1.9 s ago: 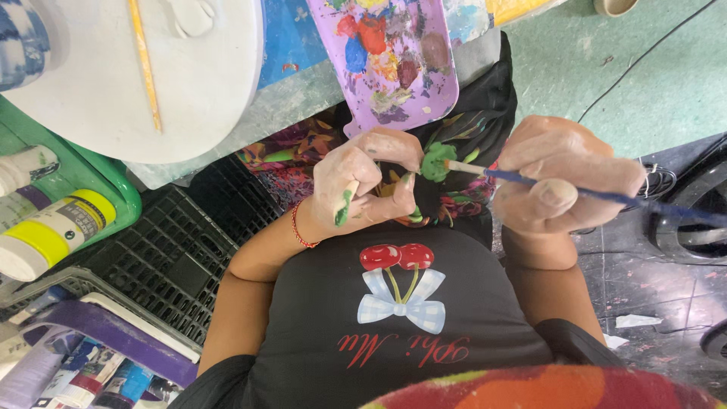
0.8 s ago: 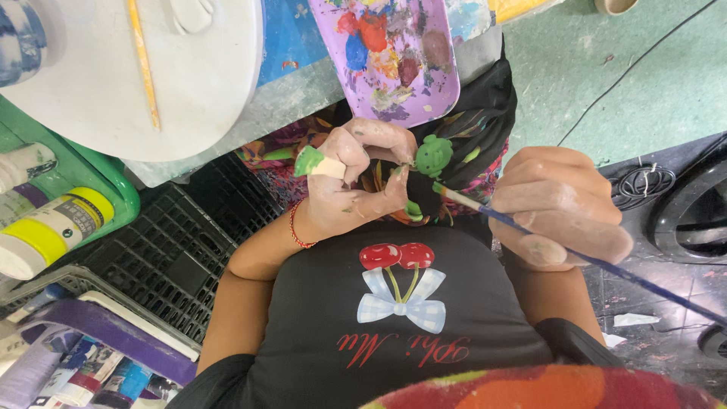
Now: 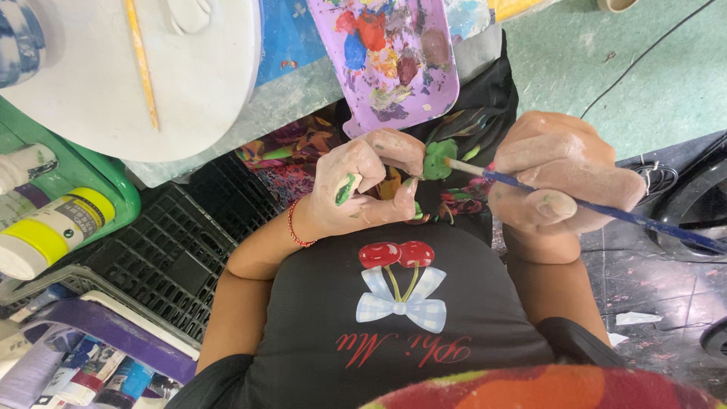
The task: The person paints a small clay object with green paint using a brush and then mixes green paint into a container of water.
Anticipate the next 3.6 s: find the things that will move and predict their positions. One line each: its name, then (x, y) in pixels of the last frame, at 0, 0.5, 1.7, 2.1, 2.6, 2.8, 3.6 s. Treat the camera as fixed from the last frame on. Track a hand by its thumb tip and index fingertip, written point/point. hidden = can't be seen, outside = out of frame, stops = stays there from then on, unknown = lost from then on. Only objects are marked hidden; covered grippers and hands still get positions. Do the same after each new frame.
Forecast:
small green clay figure: (438, 159) (437, 159) (429, 161) (432, 171) (429, 175) stops
blue-handled paintbrush: (585, 204) (585, 222) (584, 127) (593, 133) (588, 148) (588, 125) (588, 156)
wooden sculpting tool with green tip: (350, 185) (335, 158) (329, 165) (329, 170) (321, 173) (322, 175) (315, 179)
left hand: (418, 188)/(368, 179) (411, 180)/(364, 166) (406, 185)/(360, 172) (406, 191)/(359, 175) stops
right hand: (539, 178)/(561, 160) (529, 187)/(563, 173) (593, 131)/(570, 109) (622, 119)/(595, 108) (602, 126)/(579, 118) (596, 109)/(579, 106) (591, 155)/(580, 135)

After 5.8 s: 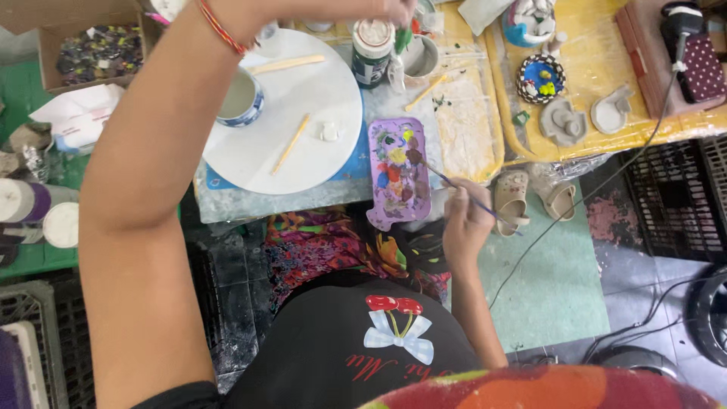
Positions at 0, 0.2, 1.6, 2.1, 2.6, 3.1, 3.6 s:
small green clay figure: (402, 38) (397, 68) hidden (542, 84) (557, 122) (567, 149) hidden
blue-handled paintbrush: (471, 200) (426, 178) (412, 166) (387, 185) stops
wooden sculpting tool with green tip: hidden hidden hidden (681, 40) outside (694, 85) (649, 128)
left hand: (389, 20)/(387, 17) (400, 43)/(396, 22) unknown
right hand: (462, 183)/(455, 178) (419, 182)/(414, 162) (426, 169)/(410, 135) (520, 131)/(576, 102) (572, 177)/(593, 167) (588, 178)/(621, 172) (583, 178)/(594, 177)

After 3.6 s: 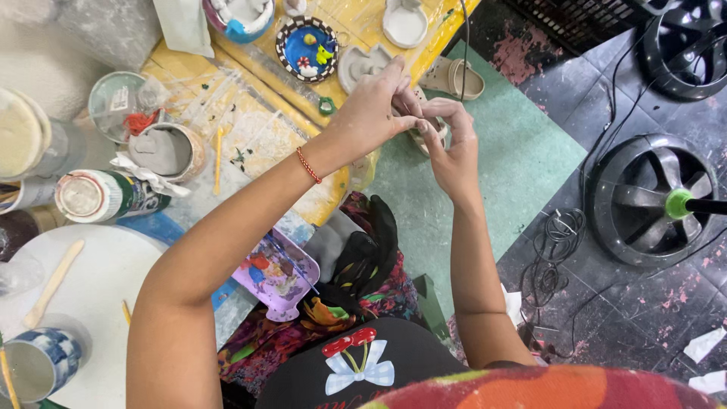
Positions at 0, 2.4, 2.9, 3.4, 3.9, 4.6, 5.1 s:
wooden sculpting tool with green tip: (424, 45) hidden hidden hidden (266, 42) outside outside

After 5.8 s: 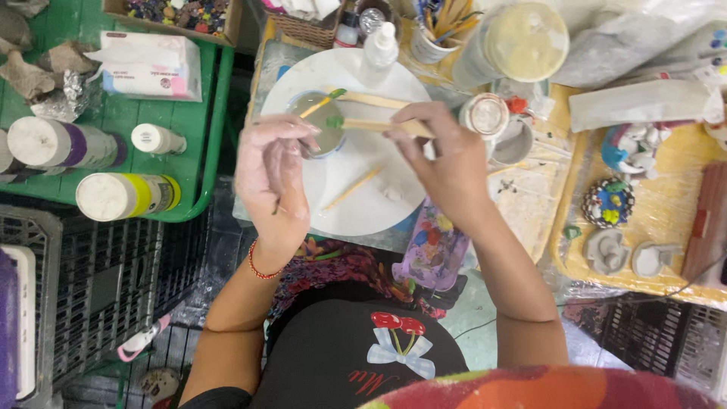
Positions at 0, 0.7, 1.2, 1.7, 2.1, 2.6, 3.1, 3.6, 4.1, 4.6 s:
wooden sculpting tool with green tip: (384, 126) (369, 130) (380, 135) (393, 139) (387, 132) (387, 132) (387, 132) (390, 129) stops
yellow-handled paintbrush: (319, 105) (319, 105) (309, 110) (336, 118) (330, 117) (328, 110) (334, 123) (321, 120) (330, 128) (324, 123)
left hand: (297, 144)/(301, 138) (333, 136)/(319, 107) (304, 139)/(314, 121) (324, 133)/(323, 127) (328, 138)/(340, 112) (323, 137)/(326, 99) (342, 161)/(317, 118) (320, 146)/(291, 109) (327, 170)/(290, 123) (331, 164)/(307, 146)
right hand: (393, 131)/(404, 116) (384, 149)/(391, 139) (397, 157)/(404, 148) (411, 161)/(421, 145) (460, 180)/(479, 150) (445, 204)/(454, 185) (402, 172)/(418, 134) (405, 144)/(401, 139) (412, 146)/(408, 139) (421, 150)/(419, 141)

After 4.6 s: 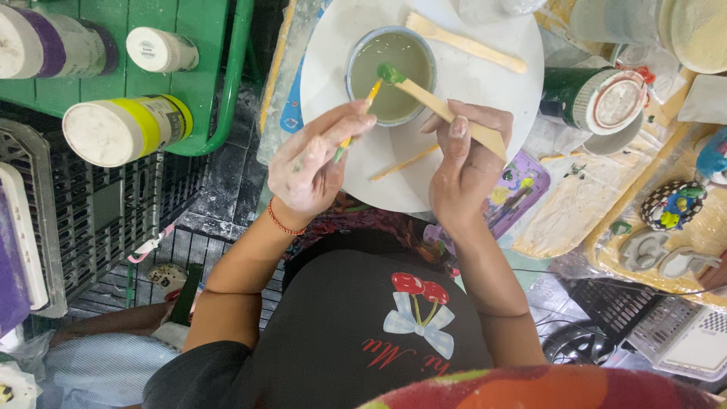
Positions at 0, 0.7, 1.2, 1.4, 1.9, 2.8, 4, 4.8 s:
wooden sculpting tool with green tip: (443, 109) (444, 113) (431, 121) (416, 133) (410, 149) (386, 158) (370, 146) (373, 159)
yellow-handled paintbrush: (359, 116) (365, 122) (377, 115) (385, 112) (401, 124) (449, 115) (439, 132) (438, 145)
left hand: (346, 132)/(325, 129) (352, 142)/(340, 145) (373, 130)/(358, 112) (376, 142)/(378, 134) (374, 162)/(366, 135) (377, 161)/(386, 187) (371, 160)/(378, 180) (369, 170)/(388, 183)
right hand: (459, 121)/(459, 109) (460, 122)/(455, 110) (420, 129)/(434, 114) (387, 161)/(416, 118) (400, 150)/(415, 141) (466, 139)/(475, 134) (453, 150)/(453, 142) (460, 160)/(454, 151)

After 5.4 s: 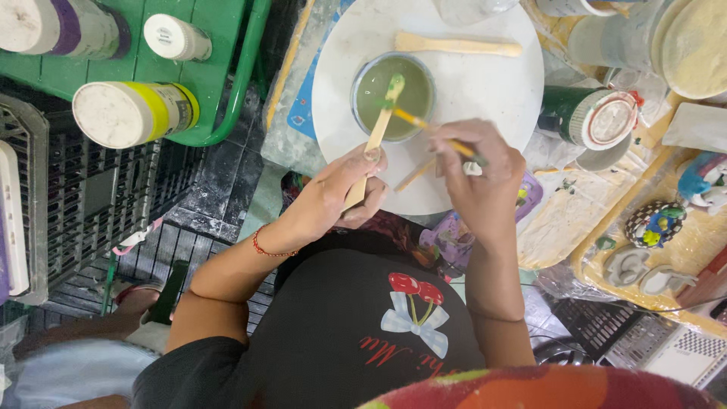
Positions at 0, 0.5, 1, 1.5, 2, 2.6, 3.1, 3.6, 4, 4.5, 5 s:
wooden sculpting tool with green tip: (375, 139) (374, 145) (369, 149) (367, 137) (363, 137) (358, 138) (365, 148) (363, 146) (363, 139) (359, 131) (356, 136)
yellow-handled paintbrush: (435, 132) (439, 129) (449, 136) (431, 139) (434, 141) (420, 137) (433, 148) (438, 156) (439, 148) (427, 132) (432, 143)
left hand: (370, 156)/(375, 179) (372, 166)/(377, 185) (369, 168)/(373, 184) (353, 146)/(345, 181) (348, 146)/(335, 181) (342, 143)/(329, 176) (354, 151)/(323, 186) (352, 149)/(319, 185) (351, 146)/(318, 181) (347, 151)/(338, 168) (347, 151)/(336, 170)
right hand: (438, 137)/(444, 130) (441, 133)/(455, 134) (447, 132)/(460, 135) (435, 147)/(445, 150) (442, 147)/(455, 152) (431, 142)/(439, 144) (440, 155)/(453, 156) (445, 167)/(461, 167) (442, 159)/(449, 162) (429, 136)/(439, 136) (438, 146)/(452, 152)

